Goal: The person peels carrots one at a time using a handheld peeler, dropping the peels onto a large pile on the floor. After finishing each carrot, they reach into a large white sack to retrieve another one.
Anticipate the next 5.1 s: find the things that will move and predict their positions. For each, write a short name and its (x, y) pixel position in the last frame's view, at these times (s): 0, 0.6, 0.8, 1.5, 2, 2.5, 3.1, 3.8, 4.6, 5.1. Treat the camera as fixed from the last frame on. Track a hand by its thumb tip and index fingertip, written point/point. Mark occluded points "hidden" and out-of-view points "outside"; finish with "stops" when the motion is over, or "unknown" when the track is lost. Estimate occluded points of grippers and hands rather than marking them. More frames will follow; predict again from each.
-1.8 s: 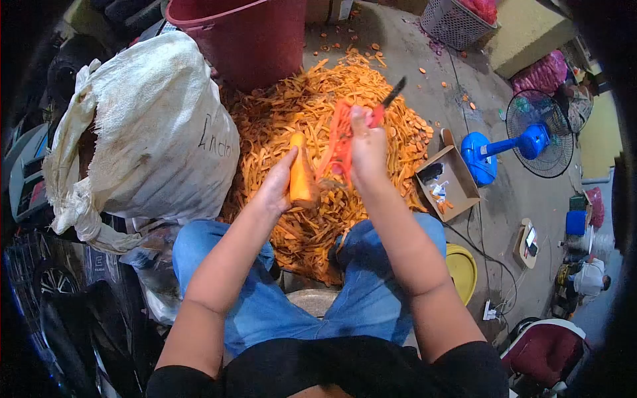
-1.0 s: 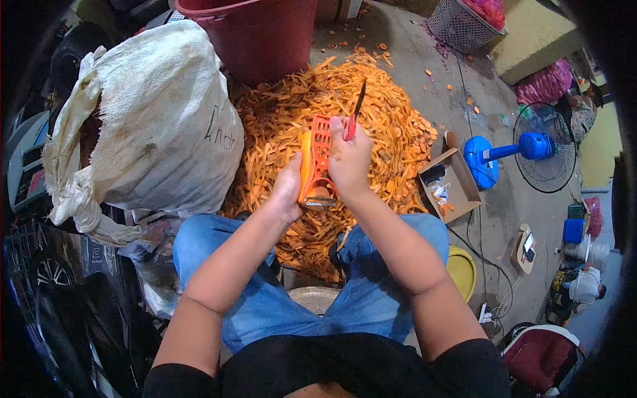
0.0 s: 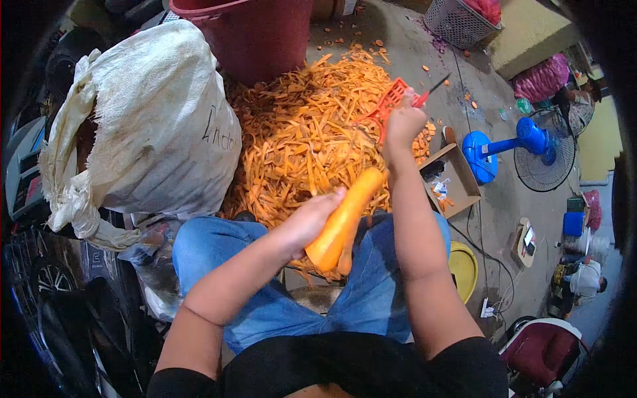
long tapered carrot: (344, 220) (302, 162) (304, 164) (337, 204) (316, 175) (305, 165) (308, 161) (307, 158) (351, 213) (309, 165)
orange-red plastic peeler: (387, 107) (316, 155) (317, 159) (396, 108) (383, 131) (357, 140) (335, 140) (323, 148) (386, 109) (354, 124)
red-handled knife: (428, 93) (356, 105) (353, 111) (438, 92) (422, 85) (389, 95) (372, 99) (360, 106) (423, 94) (401, 92)
left hand: (340, 187)/(352, 206) (294, 144)/(318, 145) (294, 149)/(316, 148) (335, 181)/(346, 192) (335, 165)/(325, 152) (300, 139)/(316, 143) (301, 146)/(318, 151) (299, 151)/(319, 150) (346, 185)/(361, 201) (317, 145)/(320, 152)
right hand: (410, 89)/(403, 99) (332, 110)/(325, 124) (333, 115)/(329, 129) (415, 90)/(407, 99) (397, 91)/(388, 101) (362, 103)/(355, 107) (349, 106)/(343, 120) (338, 109)/(336, 120) (410, 92)/(405, 99) (376, 93)/(366, 102)

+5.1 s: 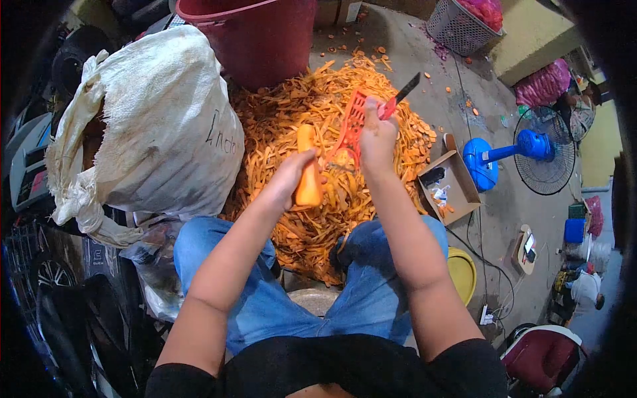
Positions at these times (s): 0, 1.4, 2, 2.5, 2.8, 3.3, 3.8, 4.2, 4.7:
long tapered carrot: (308, 169) (326, 194) (318, 192) (297, 164) (292, 145) (293, 150) (297, 150) (275, 141) (304, 131)
orange-red plastic peeler: (351, 129) (344, 130) (364, 121) (352, 146) (339, 169) (336, 170) (335, 176) (314, 189) (336, 156)
red-handled knife: (397, 99) (379, 104) (406, 93) (343, 112) (321, 136) (321, 139) (327, 139) (338, 123) (355, 101)
left hand: (315, 150)/(318, 157) (318, 173)/(333, 181) (317, 168)/(330, 181) (304, 160)/(305, 152) (306, 158)/(297, 142) (303, 164)/(293, 151) (313, 160)/(308, 143) (256, 126)/(267, 123) (272, 143)/(297, 123)
right hand: (372, 99)/(363, 109) (364, 99)/(362, 113) (386, 97)/(381, 102) (357, 115)/(359, 112) (336, 143)/(342, 141) (333, 141)/(337, 138) (328, 149)/(333, 146) (299, 167)/(293, 163) (334, 115)/(327, 112)

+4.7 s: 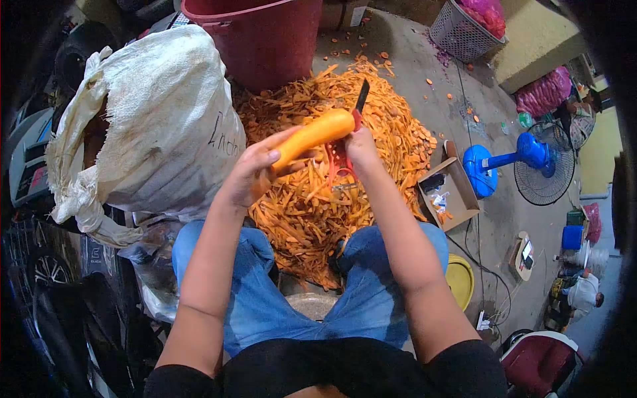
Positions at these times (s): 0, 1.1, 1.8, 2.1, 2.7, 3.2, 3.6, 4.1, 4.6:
long tapered carrot: (311, 137) (310, 150) (293, 138) (300, 142) (361, 222) (308, 153) (307, 169) hidden hidden
orange-red plastic peeler: (339, 162) (340, 168) (335, 166) (341, 171) (340, 161) (324, 186) (343, 151) (372, 125) (362, 132)
red-handled knife: (359, 107) (338, 131) (321, 138) (328, 144) (336, 129) (333, 140) (370, 136) (412, 106) (399, 104)
left hand: (279, 150)/(303, 129) (305, 169)/(297, 143) (295, 156)/(285, 137) (298, 162)/(293, 138) (334, 230)/(354, 213) (321, 180)/(316, 158) (309, 186)/(299, 165) outside (120, 136)/(121, 134)
right hand: (338, 121)/(332, 118) (342, 147)/(331, 133) (329, 143)/(340, 142) (335, 144)/(345, 141) (346, 144)/(351, 142) (313, 156)/(307, 163) (359, 130)/(352, 135) (391, 104)/(385, 118) (378, 104)/(372, 115)

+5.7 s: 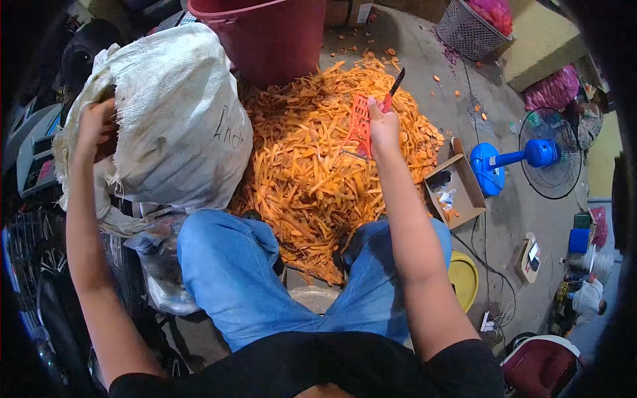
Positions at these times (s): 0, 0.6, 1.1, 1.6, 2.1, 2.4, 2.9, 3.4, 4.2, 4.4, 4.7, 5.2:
thick blemished carrot: hidden (263, 155) (323, 157) (314, 159) (315, 155) (312, 159) (318, 160) (323, 150) (332, 183) (318, 162) (323, 169) (314, 166)
orange-red plastic peeler: (360, 126) (343, 134) (356, 131) (342, 136) (343, 133) (330, 140) (341, 131) (366, 121) (394, 116) (333, 137) (327, 144) (317, 149)
red-handled knife: (391, 94) (373, 99) (391, 105) (378, 102) (383, 102) (370, 103) (384, 101) (406, 96) (434, 104) (377, 100) (363, 105) (349, 110)
left hand: (110, 99)/(110, 105) (250, 126)/(272, 130) (312, 135)/(327, 141) (306, 137)/(324, 143) (303, 132)/(325, 137) (303, 136)/(326, 138) (310, 138)/(331, 141) (312, 134)/(330, 137) (329, 154)/(349, 171) (310, 139)/(333, 148) (314, 140)/(334, 151) (305, 139)/(328, 145)
right hand: (370, 100)/(366, 105) (350, 108)/(347, 114) (373, 104)/(359, 108) (357, 105)/(349, 118) (362, 102)/(352, 118) (348, 106)/(341, 123) (362, 101)/(353, 115) (382, 92)/(372, 103) (414, 100)/(401, 109) (356, 105)/(348, 119) (346, 107)/(342, 120) (332, 115)/(331, 126)

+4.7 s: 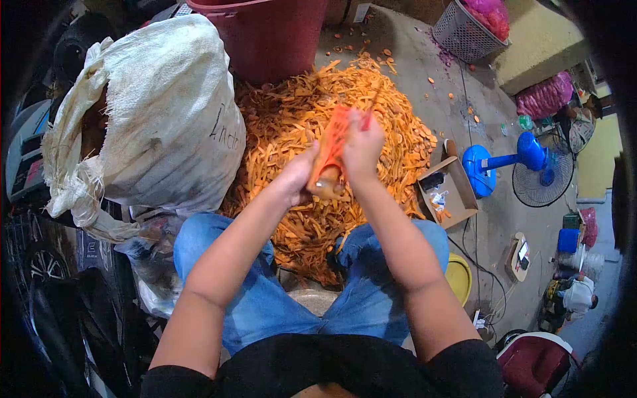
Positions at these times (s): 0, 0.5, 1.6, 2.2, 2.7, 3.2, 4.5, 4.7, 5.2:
thick blemished carrot: (326, 173) (316, 170) (327, 172) (321, 170) (327, 179) (334, 184) (340, 198) (328, 178) (326, 170)
orange-red plastic peeler: (331, 148) (322, 153) (357, 127) (363, 127) (407, 119) (366, 125) (388, 122) (379, 123) (350, 134)
red-handled knife: (370, 109) (356, 114) (403, 103) (410, 102) (453, 112) (398, 112) (418, 115) (423, 105) (394, 106)
left hand: (317, 143)/(338, 155) (308, 142)/(331, 148) (320, 150)/(338, 160) (319, 148)/(338, 157) (326, 155)/(343, 168) (332, 162)/(345, 175) (333, 168)/(348, 184) (325, 152)/(341, 164) (319, 146)/(337, 153)
right hand: (353, 111)/(348, 123) (339, 118)/(336, 130) (378, 104)/(370, 109) (388, 101)/(378, 112) (429, 105)/(418, 113) (390, 102)/(383, 112) (410, 108)/(402, 115) (404, 105)/(395, 113) (368, 106)/(359, 118)

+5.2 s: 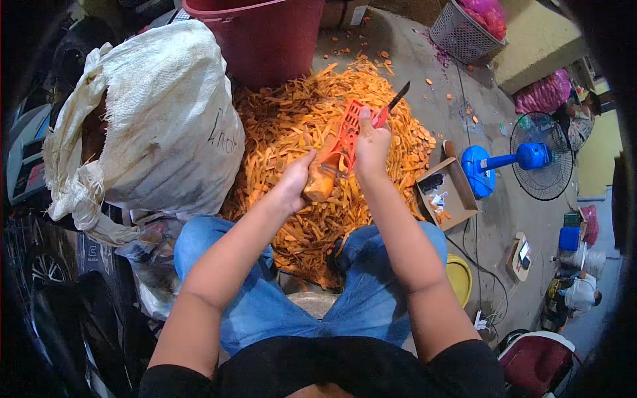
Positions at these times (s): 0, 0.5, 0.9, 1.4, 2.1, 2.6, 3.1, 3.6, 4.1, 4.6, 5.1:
thick blemished carrot: (322, 173) (325, 184) (312, 175) (320, 181) (325, 188) (309, 169) (328, 188) (320, 181) (318, 175) (331, 189) (318, 174)
orange-red plastic peeler: (345, 136) (360, 127) (324, 150) (367, 127) (354, 129) (321, 151) (394, 125) (329, 145) (335, 138) (396, 123) (325, 152)
red-handled knife: (389, 107) (392, 115) (365, 114) (412, 104) (385, 117) (361, 113) (431, 114) (361, 119) (377, 105) (435, 113) (360, 116)
left hand: (314, 149)/(333, 156) (319, 160)/(333, 171) (311, 149)/(332, 158) (318, 156)/(337, 169) (325, 162)/(340, 172) (303, 145)/(325, 149) (328, 162)/(344, 175) (315, 153)/(333, 163) (316, 151)/(333, 160) (327, 165)/(343, 177) (311, 150)/(330, 153)
right hand: (363, 109)/(354, 120) (382, 107)/(378, 117) (342, 116)/(340, 127) (385, 106)/(378, 117) (377, 110)/(371, 119) (340, 119)/(336, 127) (412, 113)/(406, 119) (349, 114)/(347, 126) (360, 109)/(355, 119) (415, 111)/(409, 117) (346, 117)/(344, 127)

